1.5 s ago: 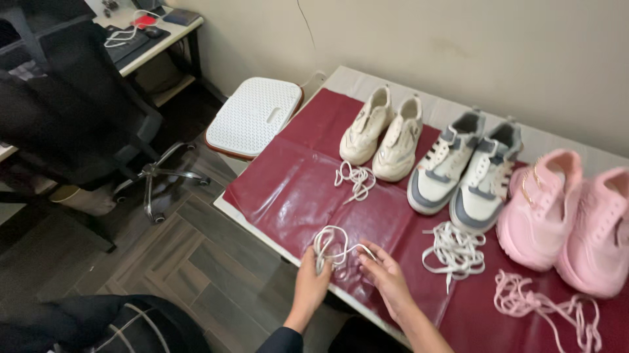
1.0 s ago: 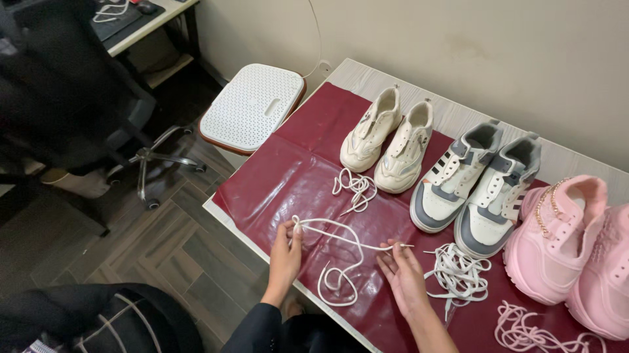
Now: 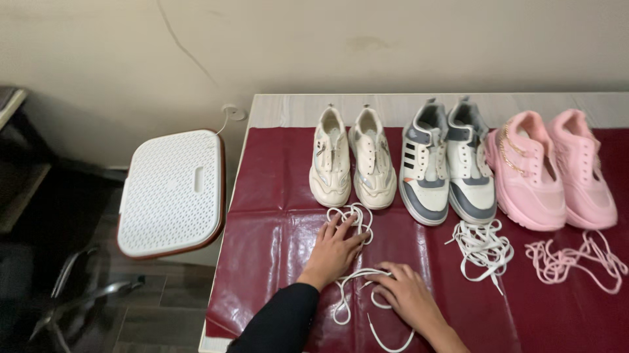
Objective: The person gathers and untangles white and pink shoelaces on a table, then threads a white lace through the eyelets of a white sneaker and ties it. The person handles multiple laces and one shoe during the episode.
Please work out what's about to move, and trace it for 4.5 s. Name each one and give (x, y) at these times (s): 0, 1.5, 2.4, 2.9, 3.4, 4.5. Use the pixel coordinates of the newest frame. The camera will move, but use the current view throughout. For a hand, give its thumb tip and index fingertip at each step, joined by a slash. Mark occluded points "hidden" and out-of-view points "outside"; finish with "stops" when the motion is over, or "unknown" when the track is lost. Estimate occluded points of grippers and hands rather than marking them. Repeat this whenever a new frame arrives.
cream white sneaker: (330, 160) (330, 160) (330, 160) (330, 160) (329, 159) (271, 239)
white shoelace: (364, 294) (376, 223) (371, 218) stops
white shoelace: (352, 221) (314, 225) (322, 218) (327, 220) stops
left hand: (359, 249)/(366, 233) (321, 246)/(320, 230) (336, 240)/(331, 224) (331, 203)/(318, 187) (322, 166)/(306, 157) (264, 257)/(250, 245)
right hand: (376, 290)/(370, 274) (378, 249)/(384, 240) (379, 235)/(390, 211) (374, 218)/(375, 208) (332, 167)/(352, 157) (279, 258)/(286, 226)

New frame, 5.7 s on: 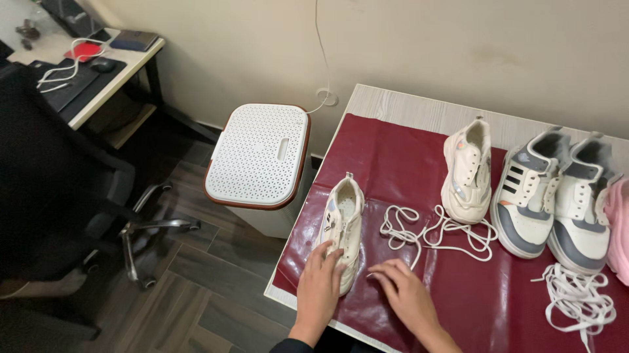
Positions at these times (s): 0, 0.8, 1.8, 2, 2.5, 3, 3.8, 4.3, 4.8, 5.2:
cream white sneaker: (341, 233) (341, 232) (330, 232) (328, 232) (333, 239) (338, 240) (334, 234) stops
white shoelace: (401, 229) (395, 231) (388, 228) (387, 227) (393, 233) (392, 233) (390, 232) (382, 240) (392, 258) (403, 272)
left hand: (343, 264)/(340, 250) (344, 266)/(340, 252) (331, 255)/(333, 251) (330, 253)/(331, 250) (323, 256)/(330, 247) (296, 233)/(304, 239) (302, 245)/(303, 242) (266, 231)/(274, 233) (320, 241)/(317, 241) (354, 260)/(350, 236)
right hand: (379, 277)/(375, 269) (352, 264)/(357, 261) (341, 262)/(349, 262) (338, 262)/(346, 261) (338, 244)/(354, 256) (350, 248)/(361, 254) (328, 279)/(343, 228) (356, 271)/(368, 268) (434, 265)/(424, 272) (465, 266)/(446, 272)

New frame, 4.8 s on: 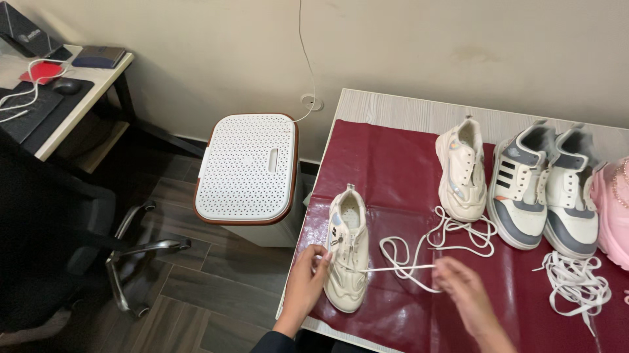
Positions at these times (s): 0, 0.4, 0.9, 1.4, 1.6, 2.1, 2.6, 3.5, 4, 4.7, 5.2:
white shoelace: (401, 264) (413, 276) (398, 259) (380, 269) (376, 271) (368, 285) (386, 280) (396, 278) (400, 279) (398, 281) (393, 279)
left hand: (329, 256)/(326, 256) (369, 274)/(362, 250) (399, 315)/(387, 280) (302, 275)/(307, 287) (266, 268)/(271, 288) (241, 264)/(247, 278) (356, 311)/(346, 323) (306, 274)/(310, 269) (311, 274)/(315, 267) (332, 276)/(329, 270) (328, 277)/(327, 275)
right hand: (444, 267)/(434, 274) (475, 266)/(457, 274) (407, 253)/(400, 248) (460, 229)/(445, 240) (463, 238)/(458, 254) (436, 267)/(443, 272) (342, 275)/(327, 283) (329, 268)/(329, 253) (356, 274)/(359, 279) (350, 280)/(348, 255) (335, 281)/(357, 240)

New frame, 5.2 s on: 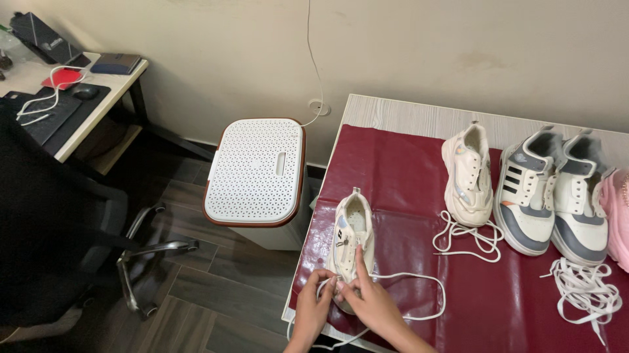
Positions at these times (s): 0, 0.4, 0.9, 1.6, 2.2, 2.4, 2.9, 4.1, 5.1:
white shoelace: (398, 282) (396, 282) (396, 278) (396, 275) (401, 277) (403, 275) (395, 276) (375, 278) (381, 264)
left hand: (333, 280)/(332, 278) (331, 277)/(332, 276) (332, 272)/(331, 270) (339, 278)/(337, 272) (354, 291)/(340, 253) (359, 297)/(349, 253) (359, 305)/(346, 255) (350, 281)/(344, 275) (339, 277)/(338, 264)
right hand: (340, 284)/(362, 244) (348, 273)/(354, 263) (347, 282)/(351, 271) (350, 269)/(347, 271) (349, 270)/(355, 266) (360, 266)/(363, 260) (478, 255)/(470, 254) (385, 260)/(388, 262) (374, 279)/(372, 266)

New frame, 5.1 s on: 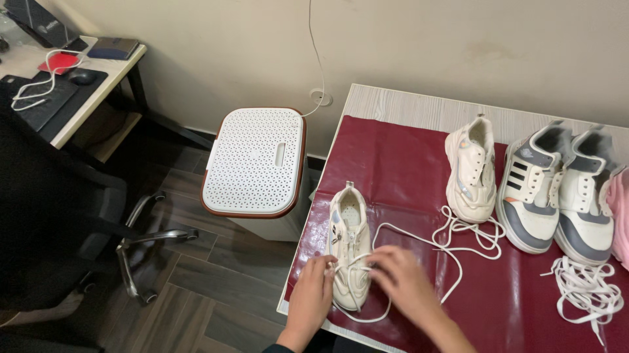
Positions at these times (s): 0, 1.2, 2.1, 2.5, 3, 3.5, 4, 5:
cream white sneaker: (349, 248) (350, 250) (350, 249) (350, 247) (352, 243) (354, 238) (358, 238) (362, 236)
white shoelace: (378, 260) (379, 230) (373, 255) (369, 249) (404, 216) (399, 224) (394, 266) (415, 234)
left hand: (334, 272)/(334, 259) (348, 291)/(335, 267) (345, 273)/(334, 248) (368, 291)/(332, 246) (347, 289)/(328, 238) (348, 284)/(326, 235) (324, 225)/(332, 201) (386, 235)/(386, 229)
right hand: (371, 275)/(369, 262) (411, 183)/(406, 182) (371, 260)/(378, 253) (375, 247)/(371, 244) (426, 201)/(417, 197) (415, 212)/(411, 211) (408, 264)/(404, 268) (455, 223)/(445, 216)

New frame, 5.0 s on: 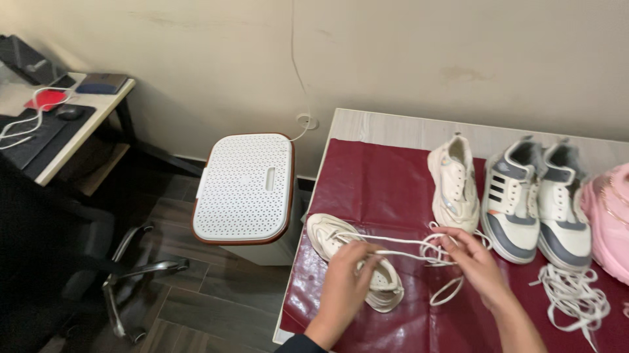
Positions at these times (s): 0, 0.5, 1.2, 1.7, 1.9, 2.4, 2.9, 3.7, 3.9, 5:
white shoelace: (408, 251) (454, 284) (420, 289) (443, 292) stops
left hand: (379, 256)/(378, 250) (449, 312)/(447, 306) (421, 298)/(415, 273) (358, 255)/(331, 226) (357, 254)/(327, 223) (328, 233)/(329, 217) (327, 233)/(325, 212) (330, 231)/(323, 211) stops
right hand: (445, 240)/(435, 233) (515, 279)/(506, 266) (458, 309)/(457, 302) (382, 246)/(377, 234) (363, 235)/(357, 227) (347, 235)/(352, 233) (354, 245)/(357, 244) (355, 252)/(353, 242) (352, 251)/(352, 244) (360, 266)/(362, 263)

